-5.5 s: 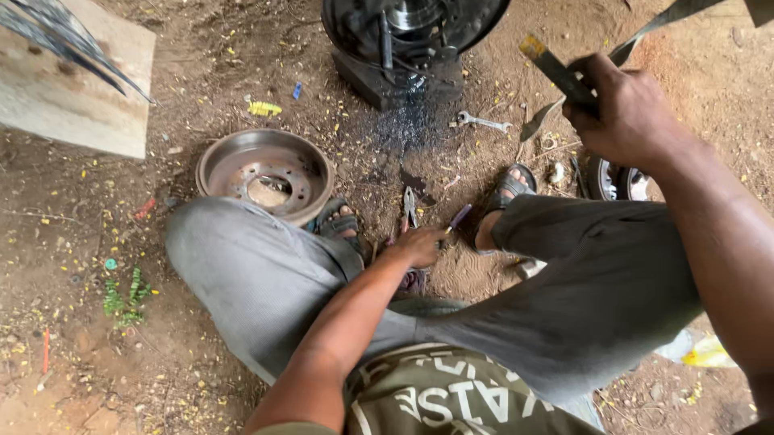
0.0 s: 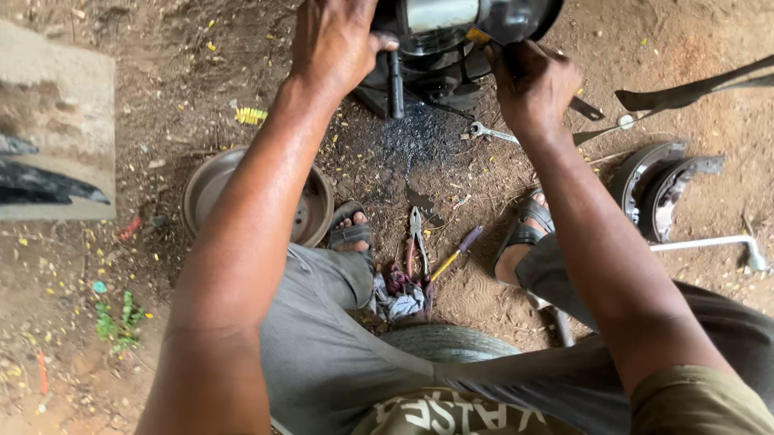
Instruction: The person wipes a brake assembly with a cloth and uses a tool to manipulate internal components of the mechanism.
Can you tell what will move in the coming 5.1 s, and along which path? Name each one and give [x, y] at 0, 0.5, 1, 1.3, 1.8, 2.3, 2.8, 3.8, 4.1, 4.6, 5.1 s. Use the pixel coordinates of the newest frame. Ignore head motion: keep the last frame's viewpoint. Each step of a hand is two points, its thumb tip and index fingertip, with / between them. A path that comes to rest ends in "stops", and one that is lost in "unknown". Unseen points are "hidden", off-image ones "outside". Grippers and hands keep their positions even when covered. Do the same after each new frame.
hacksaw blade with yellow tip: [535, 75] [539, 75] [530, 64] [521, 66] [513, 54] [503, 89] [659, 133] [670, 141] [652, 133] [484, 81] [487, 82]
right hand: [488, 44]/[496, 55] [486, 44]/[497, 49] [469, 41]/[477, 41] [477, 44]/[482, 43] [464, 36]/[465, 35] [448, 87]/[479, 98] [567, 141]/[587, 113] [585, 140]/[605, 111] [586, 114]/[591, 97] [464, 77]/[463, 71] [467, 63]/[475, 77]

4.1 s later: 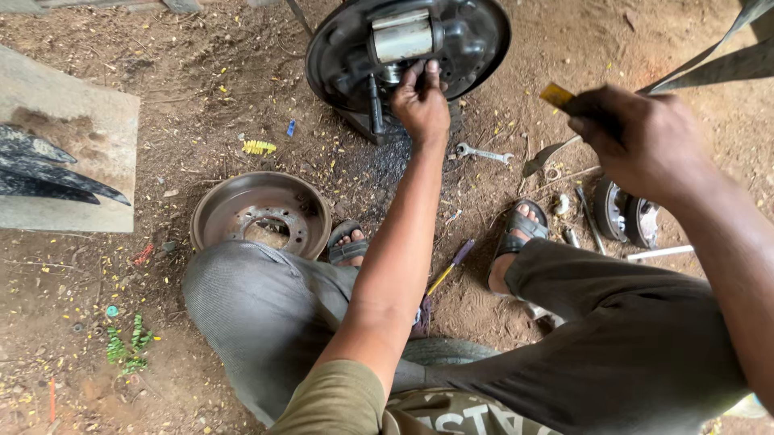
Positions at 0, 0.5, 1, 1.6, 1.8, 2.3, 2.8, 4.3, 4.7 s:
hacksaw blade with yellow tip: [629, 143] [481, 97] [483, 98] [489, 89] [487, 87] [517, 93] [496, 95] [478, 100] [492, 101]
left hand: [434, 64]/[434, 63] [372, 25]/outside [402, 70]/outside [407, 69]/outside [410, 68]/outside [405, 64]/outside [408, 68]/outside [401, 71]/outside [398, 64]/outside
right hand: [571, 126]/[575, 111] [462, 94]/[461, 89] [465, 81]/[473, 94] [469, 82]/[474, 75] [466, 73]/[468, 70] [464, 52]/[460, 58] [438, 63]/[448, 74] [422, 78]/[428, 80] [426, 69]/[433, 68]

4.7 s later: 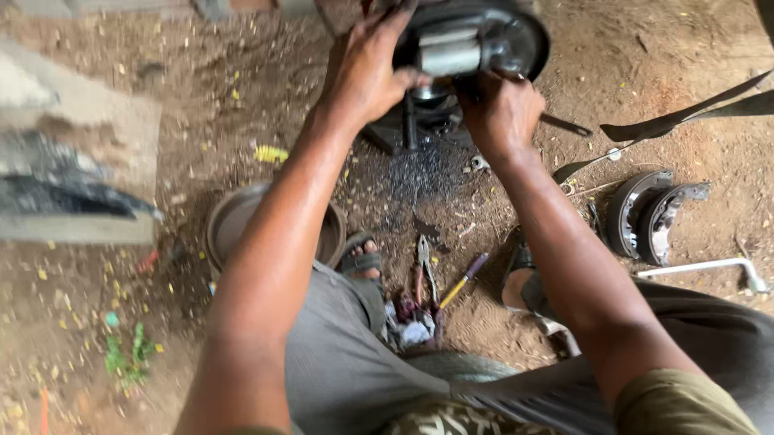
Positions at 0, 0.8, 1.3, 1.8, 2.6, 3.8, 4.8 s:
hacksaw blade with yellow tip: [522, 109] [459, 158] [436, 142] [432, 137] [431, 136] [424, 131] [456, 120]
left hand: [427, 74]/outside [426, 121]/[380, 5] [431, 142]/[415, 43] [442, 145]/[426, 36] [438, 145]/[417, 34] [445, 144]/[418, 26] [444, 146]/[408, 23]
right hand: [455, 79]/[461, 77] [452, 151]/[457, 139] [437, 124]/[431, 124] [427, 124]/[424, 126] [430, 121]/[423, 129] [427, 108]/[421, 112] [469, 92]/[458, 98]

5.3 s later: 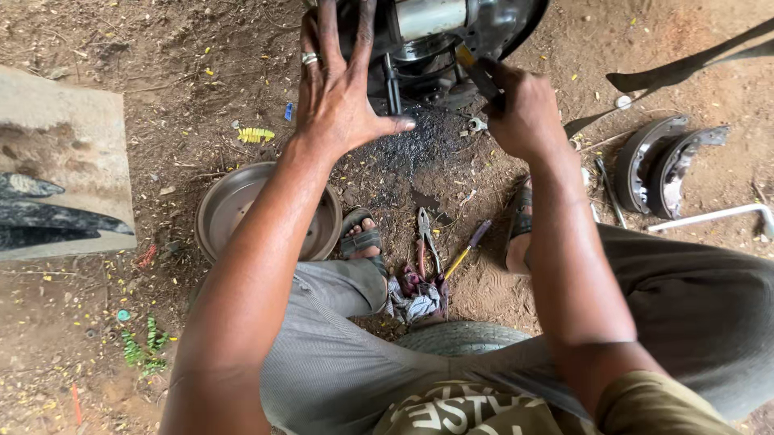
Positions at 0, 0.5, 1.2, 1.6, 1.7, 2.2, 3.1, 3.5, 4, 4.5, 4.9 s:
hacksaw blade with yellow tip: [498, 99] [462, 126] [427, 144] [426, 134] [408, 137] [474, 144] hidden hidden [728, 150] [685, 122] [536, 64]
left hand: [404, 129]/[364, 4] [403, 131]/[356, 12] [398, 136]/[358, 16] [394, 129]/[346, 6] [393, 128]/[342, 7] [397, 135]/[353, 14] [429, 82]/[427, 73] [426, 81]/[426, 76] [415, 78]/[415, 73] [292, 148]/[286, 148] [389, 40]/outside
right hand: [496, 98]/[480, 70] [468, 105]/[452, 61] [431, 122]/[432, 103] [413, 114]/[417, 90] [406, 111]/[408, 86] [471, 126]/[460, 87] unknown

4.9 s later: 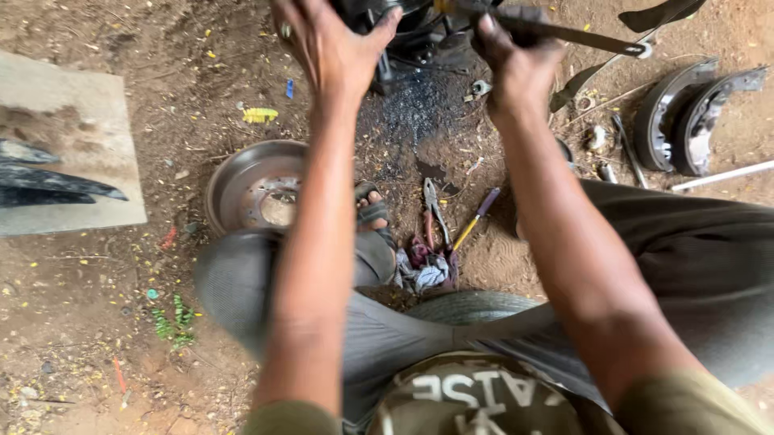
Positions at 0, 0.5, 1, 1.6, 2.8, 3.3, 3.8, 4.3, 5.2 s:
hacksaw blade with yellow tip: [542, 29] [521, 26] [509, 36] [478, 22] [449, 58] [501, 34] [456, 103] [427, 86] [422, 87]
left hand: [388, 16]/outside [394, 25]/outside [399, 53]/outside [401, 56]/outside [407, 84]/outside [411, 82]/outside [411, 77]/outside [414, 76]/outside [421, 69]/outside
right hand: [491, 21]/[502, 13] [473, 20]/[490, 11] [466, 26]/[480, 20] [446, 21]/[459, 10] [440, 53]/[432, 46] [464, 50]/[460, 39] [434, 83]/[431, 76] [408, 72]/[407, 65] [399, 83]/[407, 65]

